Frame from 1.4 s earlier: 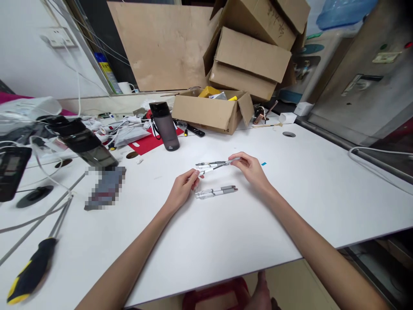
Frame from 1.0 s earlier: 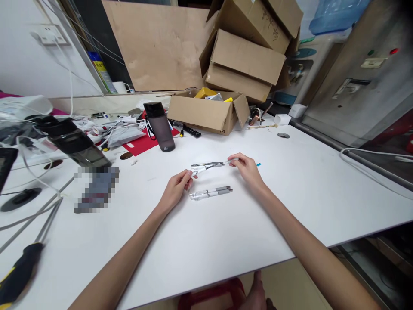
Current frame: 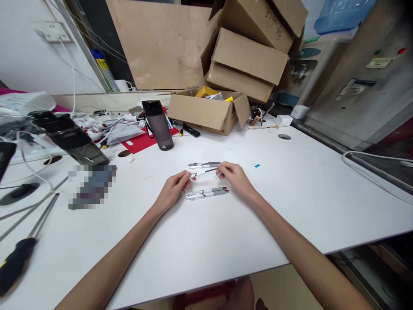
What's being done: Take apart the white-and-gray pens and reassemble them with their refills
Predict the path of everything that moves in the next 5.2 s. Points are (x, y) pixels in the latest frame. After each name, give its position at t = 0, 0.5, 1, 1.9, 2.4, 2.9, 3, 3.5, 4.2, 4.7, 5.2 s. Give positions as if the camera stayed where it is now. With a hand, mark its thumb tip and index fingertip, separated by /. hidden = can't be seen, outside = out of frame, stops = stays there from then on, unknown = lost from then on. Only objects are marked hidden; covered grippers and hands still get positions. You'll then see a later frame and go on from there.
thin black pen refill: (210, 170) (221, 154) (219, 155) (224, 156) (224, 158) (225, 158) (225, 158) (223, 153) (222, 155) (222, 156) (220, 161)
gray pen grip section: (220, 173) hidden hidden (238, 166) (239, 167) (240, 168) (240, 168) (238, 164) (237, 166) stops
right hand: (218, 165)/(218, 175) (231, 153)/(230, 158) (229, 155)/(228, 155) (236, 149)/(234, 165) (237, 147)/(234, 167) (237, 148)/(238, 168) (238, 148)/(240, 168) (234, 150)/(234, 162) (232, 155)/(230, 156) (232, 153)/(235, 162) (230, 154)/(232, 166)

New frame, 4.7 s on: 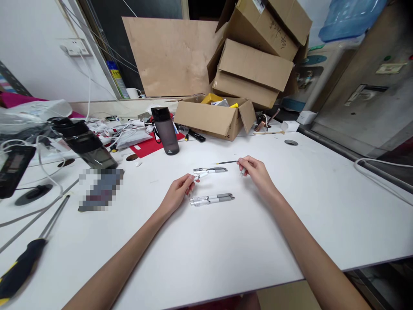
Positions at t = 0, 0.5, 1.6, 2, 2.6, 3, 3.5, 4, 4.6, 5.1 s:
thin black pen refill: (228, 162) (225, 167) (215, 176) (218, 174) (218, 174) hidden hidden hidden hidden hidden
gray pen grip section: (243, 171) (242, 174) (229, 185) (233, 172) (235, 168) (223, 176) (223, 177) (218, 176) stops
left hand: (194, 176)/(199, 184) (194, 175)/(200, 184) (200, 181)/(203, 183) stops
right hand: (238, 159)/(241, 168) (236, 159)/(238, 172) (223, 173)/(223, 181) (234, 164)/(231, 168) (233, 166)/(231, 166) (221, 176)/(219, 175) (218, 178)/(218, 176) (222, 175)/(219, 175) stops

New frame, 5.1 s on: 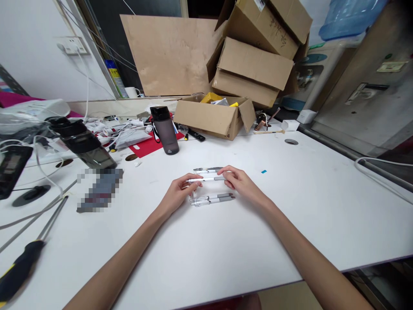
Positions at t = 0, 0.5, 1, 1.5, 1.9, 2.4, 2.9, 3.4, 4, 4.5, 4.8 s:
white-and-gray pen: (206, 179) (207, 179) (203, 177) (199, 198) (212, 183) (239, 169) (243, 167) stops
left hand: (200, 182)/(202, 179) (202, 182)/(204, 181) (197, 177)/(199, 176) (206, 182)/(209, 192) (209, 186)/(212, 195) (197, 180)/(201, 184) (195, 184)/(199, 188) stops
right hand: (225, 174)/(219, 176) (224, 173)/(218, 177) (220, 179)/(213, 180) (214, 178)/(206, 178) (223, 165)/(217, 167) (251, 148)/(249, 155) (257, 150)/(258, 157) (258, 153)/(260, 155) (257, 152)/(258, 154) (261, 149)/(260, 156) (259, 149)/(260, 157)

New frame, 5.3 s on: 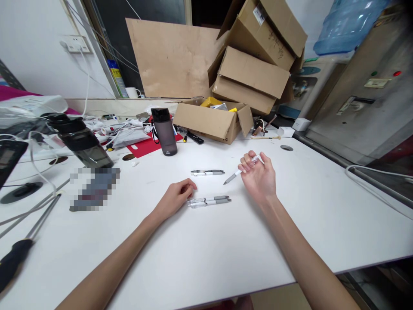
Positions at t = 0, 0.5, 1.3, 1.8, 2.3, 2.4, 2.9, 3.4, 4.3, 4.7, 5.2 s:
white-and-gray pen: (242, 170) (240, 171) (243, 168) (242, 169) (242, 169) (244, 167) (214, 175) (208, 180) (206, 196) stops
left hand: (193, 188)/(197, 191) (193, 188)/(196, 191) (193, 188)/(196, 191) (193, 188)/(196, 191) (193, 188)/(196, 191) (193, 188)/(197, 191) (199, 184)/(202, 178) (197, 181)/(196, 179) (193, 195)/(192, 199) (191, 190)/(190, 195) (189, 177)/(189, 174)
right hand: (258, 152)/(257, 158) (257, 153)/(257, 158) (260, 152)/(259, 155) (259, 153)/(257, 155) (259, 152)/(254, 155) (258, 153)/(252, 155) (216, 176)/(214, 173) (221, 173)/(216, 178) (218, 193)/(216, 196) (220, 186)/(219, 192) (228, 179)/(226, 172)

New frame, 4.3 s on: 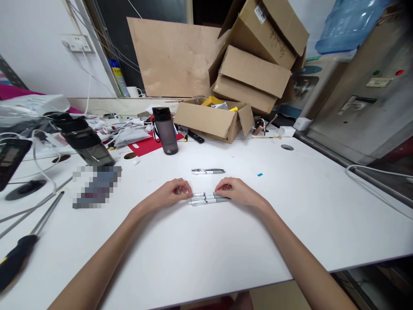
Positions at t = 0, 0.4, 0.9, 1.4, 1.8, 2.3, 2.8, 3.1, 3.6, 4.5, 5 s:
white-and-gray pen: (208, 172) (208, 172) (208, 172) (207, 174) (202, 179) (203, 181) (201, 182) (201, 179) (201, 179) (200, 179) (199, 176)
gray pen grip section: hidden hidden hidden hidden hidden hidden hidden (214, 178) (215, 178) (217, 175) (225, 167)
left hand: (193, 194)/(192, 197) (191, 188)/(191, 194) (189, 175)/(189, 173) (193, 177)/(190, 172) (194, 182)/(195, 178) (194, 182)/(197, 190) (193, 180)/(193, 194) (192, 178)/(199, 182) (192, 179)/(199, 182) (193, 178)/(195, 191) (194, 179)/(198, 186)
right hand: (218, 192)/(216, 195) (220, 184)/(219, 191) (228, 178)/(227, 171) (221, 176)/(220, 173) (217, 178)/(215, 184) (220, 177)/(219, 187) (218, 179)/(216, 188) (214, 180)/(212, 180) (214, 179)/(212, 180) (215, 177)/(213, 178) (221, 169)/(221, 167)

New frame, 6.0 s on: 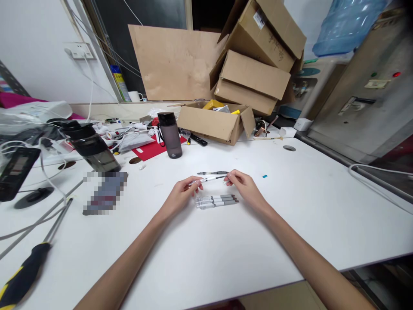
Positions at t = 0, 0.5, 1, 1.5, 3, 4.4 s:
thin black pen refill: (220, 177) (229, 168) (226, 165) (226, 165) (222, 168) (226, 164)
right hand: (229, 174)/(228, 182) (240, 165)/(238, 174) (237, 167)/(235, 170) (240, 164)/(236, 172) (234, 169)/(233, 172) (239, 165)/(237, 166)

